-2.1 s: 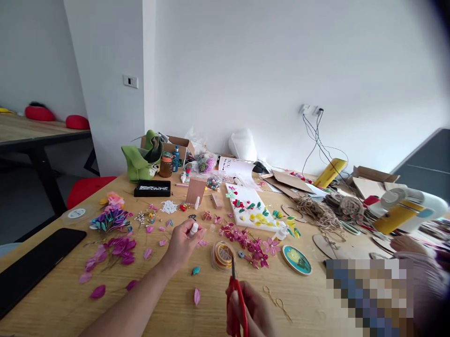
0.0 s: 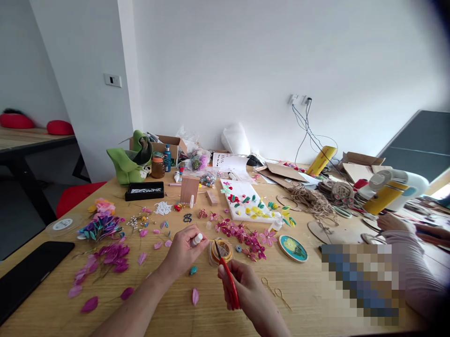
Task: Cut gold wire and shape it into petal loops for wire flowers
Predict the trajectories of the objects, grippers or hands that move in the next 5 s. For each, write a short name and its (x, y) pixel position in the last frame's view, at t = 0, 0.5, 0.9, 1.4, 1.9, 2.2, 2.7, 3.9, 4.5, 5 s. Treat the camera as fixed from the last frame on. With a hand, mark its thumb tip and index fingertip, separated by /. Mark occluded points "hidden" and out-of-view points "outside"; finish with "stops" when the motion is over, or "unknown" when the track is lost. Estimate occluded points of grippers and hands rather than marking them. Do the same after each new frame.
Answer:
red-handled pliers: (227, 276) (229, 278) (230, 280) (235, 281) (239, 279) (240, 279) (234, 285) (245, 319) (308, 285) (303, 289)
small clear bottle with white nozzle: (195, 241) (195, 241) (198, 243) (201, 250) (205, 255) (206, 256) (197, 255) (188, 261) (183, 254) (183, 256)
left hand: (206, 239)/(206, 244) (208, 240)/(205, 247) (209, 243)/(208, 249) (209, 246)/(212, 252) (208, 250)/(212, 256) (207, 250)/(213, 256) (202, 254)/(201, 265) (199, 260)/(197, 268) (194, 256)/(194, 256) unknown
right hand: (216, 263)/(221, 280) (222, 263)/(221, 282) (220, 265)/(223, 283) (222, 268)/(228, 285) (227, 264)/(231, 282) (227, 264)/(232, 282) (225, 268)/(224, 297) (232, 296)/(235, 319) (308, 283)/(315, 292) (299, 270)/(293, 273)

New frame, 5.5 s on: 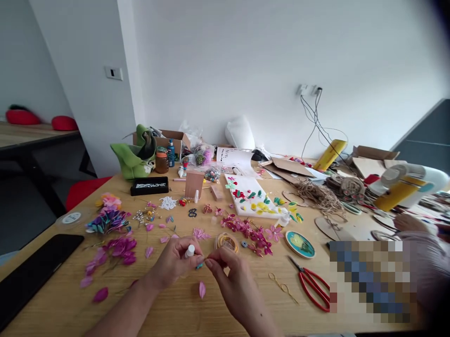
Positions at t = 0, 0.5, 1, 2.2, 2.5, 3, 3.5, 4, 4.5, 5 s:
small clear bottle with white nozzle: (189, 254) (190, 265) (194, 266) (198, 268) (199, 267) (199, 263) (197, 254) (195, 251) (195, 252) (194, 256)
gold wire loop: (204, 259) (207, 255) (209, 259) (213, 261) (214, 263) (237, 261) (267, 282) stops
left hand: (205, 258)/(198, 263) (199, 252)/(206, 252) (202, 251)/(205, 256) (208, 272)/(212, 259) (209, 274)/(214, 248) (206, 265)/(210, 250) (202, 252)/(202, 241) (200, 248)/(198, 235) (197, 251)/(196, 235) (192, 255)/(193, 240)
right hand: (207, 258)/(208, 272) (211, 256)/(215, 274) (217, 264)/(218, 283) (216, 269)/(214, 272) (216, 269)/(215, 279) (245, 272)/(241, 272) (276, 290)/(274, 287) (342, 283)/(326, 272) (351, 288)/(330, 275) (342, 283)/(326, 275)

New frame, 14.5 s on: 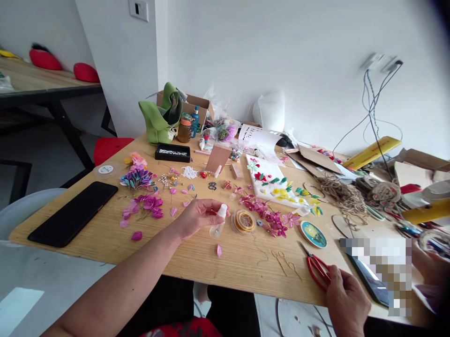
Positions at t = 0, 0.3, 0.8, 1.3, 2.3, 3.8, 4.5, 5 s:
small clear bottle with white nozzle: (219, 221) (218, 221) (217, 222) (219, 223) (217, 209) (219, 216) stops
left hand: (227, 222)/(228, 212) (226, 221)/(229, 210) (226, 223)/(230, 209) (227, 223)/(229, 210) (221, 212)/(224, 205) (220, 222)/(225, 204) stops
right hand: (330, 266)/(328, 271) (329, 266)/(327, 271) (329, 265)/(327, 270) (329, 266)/(328, 271) (282, 257)/(282, 255) (250, 248)/(247, 237) stops

